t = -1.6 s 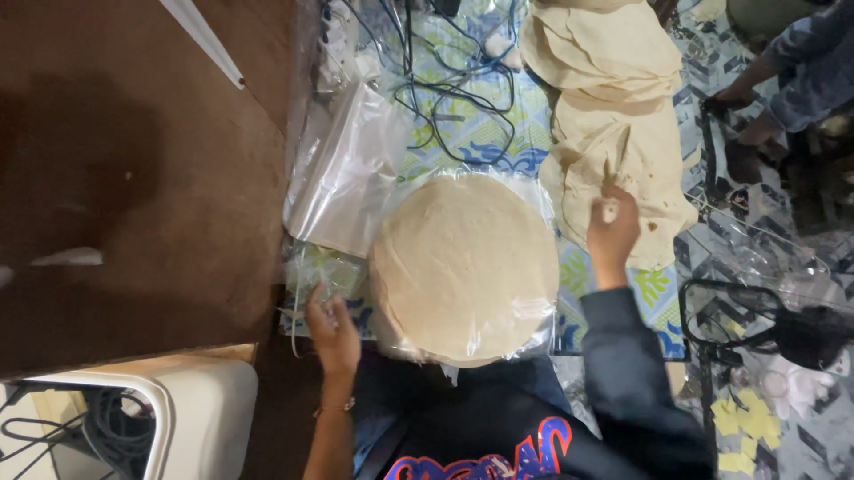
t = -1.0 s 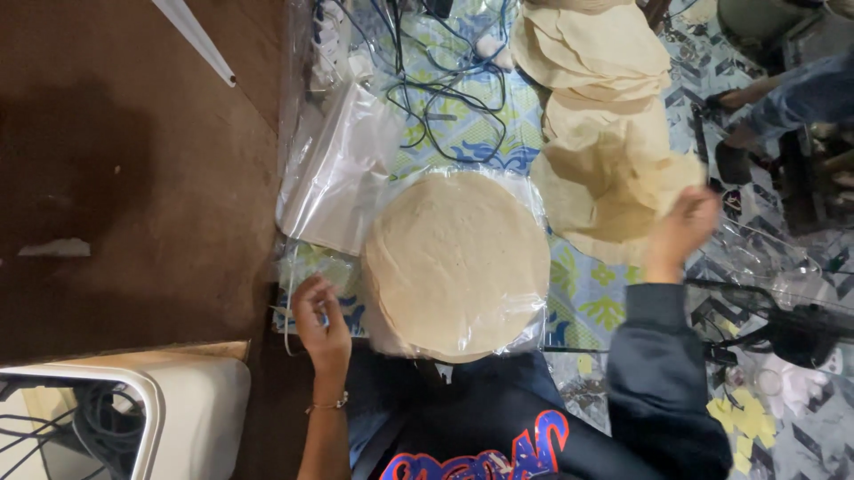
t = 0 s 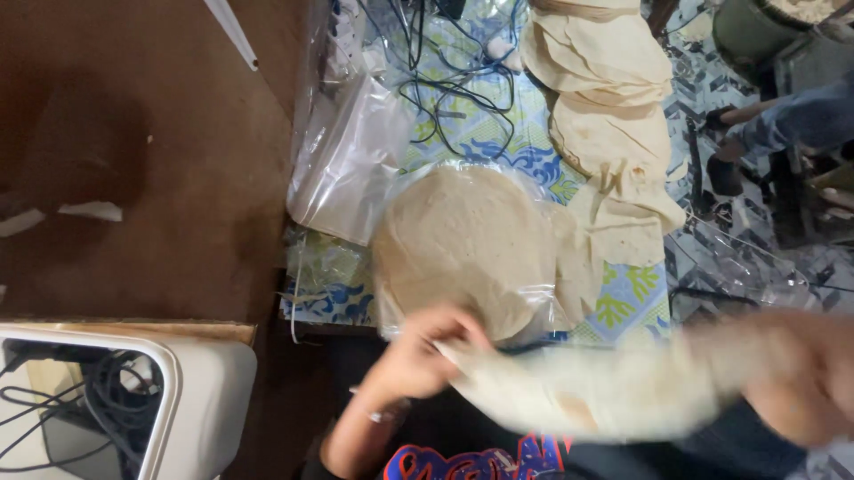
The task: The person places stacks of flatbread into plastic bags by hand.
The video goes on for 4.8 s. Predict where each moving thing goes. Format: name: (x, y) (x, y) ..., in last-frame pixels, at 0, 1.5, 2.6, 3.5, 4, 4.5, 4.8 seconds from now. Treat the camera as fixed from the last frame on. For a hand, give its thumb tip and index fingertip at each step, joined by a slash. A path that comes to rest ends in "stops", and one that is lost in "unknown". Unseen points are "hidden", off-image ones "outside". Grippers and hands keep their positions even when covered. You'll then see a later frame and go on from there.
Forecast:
flatbread with brown toasted spots: (600, 389) (460, 256) stops
pale flatbread with tiny specks: (574, 263) (646, 206) (611, 224) stops
clear plastic sheet: hidden (341, 162) (345, 125) (465, 251) (524, 264) (630, 249) (585, 278)
clear plastic sheet: hidden hidden hidden hidden (371, 246) (346, 165) (348, 167)
left hand: (481, 350)/(483, 330) (360, 226)/(355, 220) (306, 123)/(300, 122) (457, 318)/(436, 282) (332, 245)/(333, 247) (334, 215)/(334, 181) (463, 278)/(454, 233)
right hand: (751, 252)/(726, 248) (674, 219)/(662, 201) (652, 282)/(680, 272) (507, 294)/(519, 297) (614, 287)/(625, 285) (676, 295)/(670, 305) (654, 327)/(641, 332)

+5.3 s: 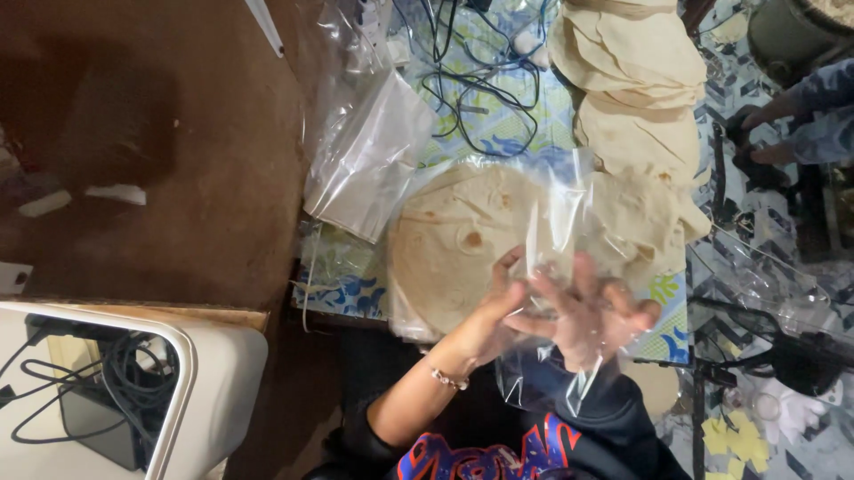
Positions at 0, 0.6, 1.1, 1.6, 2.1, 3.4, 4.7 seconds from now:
pale flatbread with tiny specks: (640, 224) (640, 224) (640, 224) (640, 224) (640, 224) (664, 349) (489, 244)
clear plastic sheet: (560, 273) (489, 247) (484, 248) (486, 251) (483, 249) (483, 249) hidden
left hand: (517, 283)/(523, 250) (440, 220)/(402, 196) (406, 244)/(373, 226) (409, 297)/(386, 269) (452, 277)/(437, 237) (558, 357)/(538, 270) (432, 281)/(439, 272)
right hand: (651, 318)/(643, 327) (582, 265)/(581, 267) (567, 276)/(564, 266) (565, 295)/(572, 282) (556, 263)/(580, 229) (753, 311)/(731, 280) (546, 302)/(531, 285)

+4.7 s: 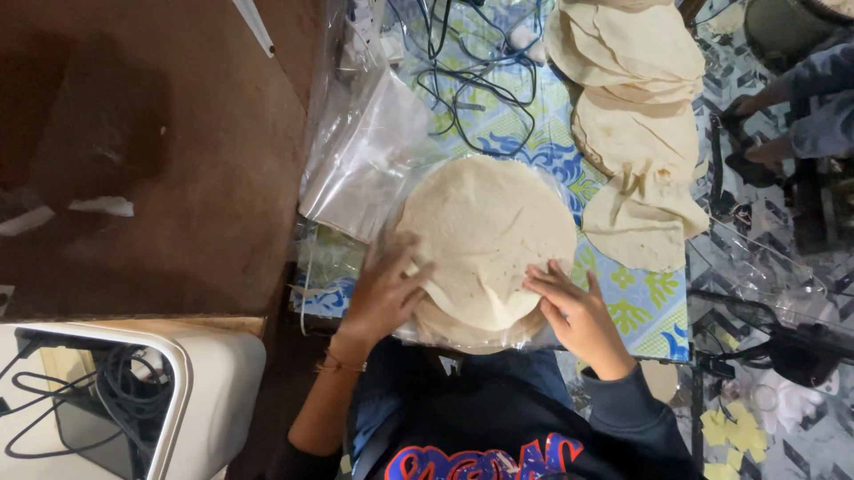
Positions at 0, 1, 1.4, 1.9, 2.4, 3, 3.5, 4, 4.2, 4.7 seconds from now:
clear plastic sheet: (366, 155) (365, 146) (460, 251) (568, 294) (487, 241) (480, 249) stops
left hand: (428, 281)/(435, 271) (362, 198)/(362, 195) (480, 264)/(486, 250) (505, 318)/(461, 276) (425, 236)/(416, 217) (404, 287)/(402, 264) (401, 339)/(397, 296) (470, 232)/(464, 205) (408, 231)/(399, 218) (346, 268)/(342, 253)
right hand: (543, 300)/(527, 283) (564, 310)/(561, 291) (585, 282)/(529, 265) (671, 302)/(638, 333) (612, 267)/(581, 274) (556, 302)/(571, 275) (556, 338)/(590, 291) (501, 228)/(520, 193) (521, 228)/(541, 192) (627, 239)/(632, 235)

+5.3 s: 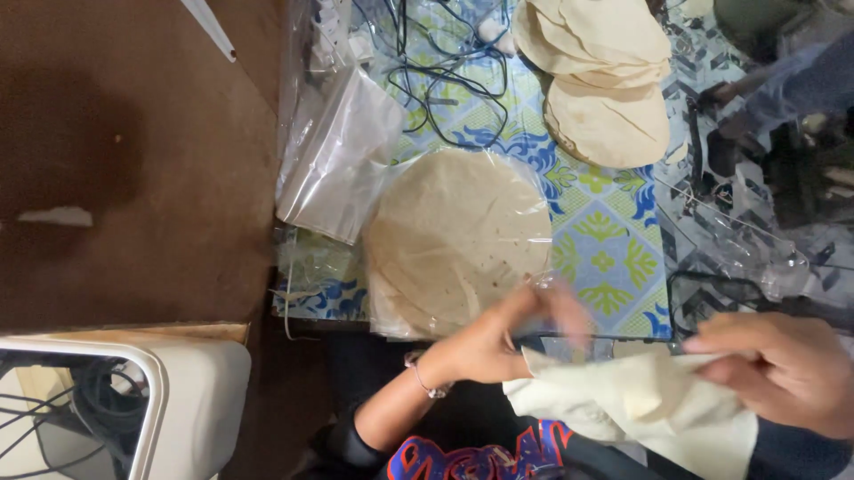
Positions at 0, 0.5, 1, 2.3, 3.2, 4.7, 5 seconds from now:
creased pale flatbread: (634, 404) (526, 217) (457, 238) stops
clear plastic sheet: hidden hidden (340, 153) (340, 153) (338, 145) (446, 228) (447, 224)
left hand: (543, 359)/(545, 292) (409, 213)/(439, 195) (400, 296)/(409, 273) (359, 208)/(346, 190) (340, 201)/(319, 185) (372, 255)/(359, 261) (412, 273)/(395, 247)
right hand: (720, 357)/(717, 334) (625, 209)/(600, 197) (543, 300)/(516, 276) (585, 257)/(594, 242) (586, 260)/(590, 248) (525, 256)/(519, 253) (502, 264)/(517, 268)

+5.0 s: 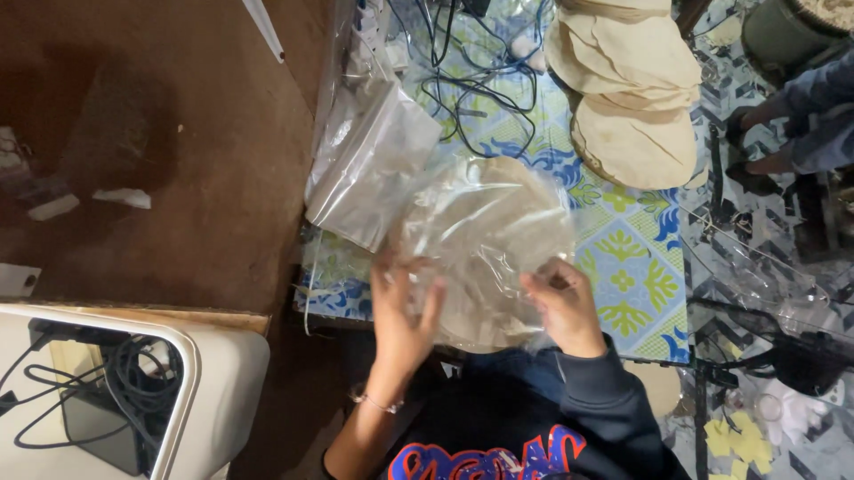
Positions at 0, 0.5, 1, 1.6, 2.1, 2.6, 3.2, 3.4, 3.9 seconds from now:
clear plastic sheet: (478, 240) (533, 256) (537, 250) (543, 257) (693, 272) (711, 298) (647, 317) (518, 270) (487, 254)
crinkled clear plastic sheet: hidden hidden hidden hidden (351, 174) (373, 156) (368, 161) stops
left hand: (439, 286)/(424, 260) (488, 301)/(486, 294) (494, 305)/(491, 302) (507, 323)/(497, 308) (342, 236)/(345, 232) (356, 205)/(359, 182) (510, 307)/(510, 260) (449, 269)/(457, 254) (405, 253)/(398, 251)
right hand: (525, 282)/(540, 288) (496, 330)/(491, 316) (500, 324)/(522, 322) (516, 313)/(520, 318) (759, 297)/(736, 306) (781, 317)/(757, 328) (730, 271)/(743, 318) (670, 242)/(656, 251) (578, 253)/(579, 263)

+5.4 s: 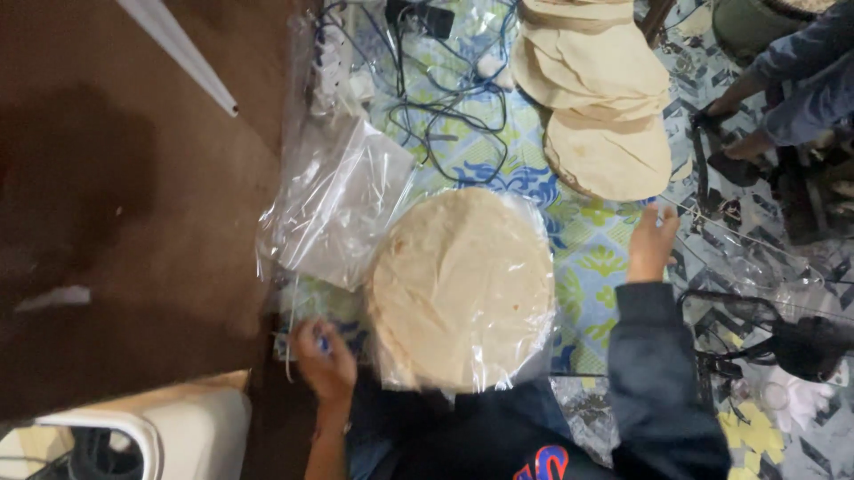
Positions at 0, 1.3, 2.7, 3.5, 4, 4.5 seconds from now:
small stack of flatbreads: (608, 153) (619, 281) stops
smooth pale round flatbread: (610, 152) (619, 279) (623, 279) (620, 276) (710, 281) hidden
left hand: (332, 328)/(321, 317) (334, 332)/(332, 328) (335, 336)/(334, 331) (334, 335)/(335, 330) (330, 333)/(332, 330) (435, 415)/(420, 359)
right hand: (643, 209)/(659, 204) (642, 320)/(668, 311) (579, 330)/(579, 300) (578, 318)/(576, 307) (739, 300)/(743, 294) unknown

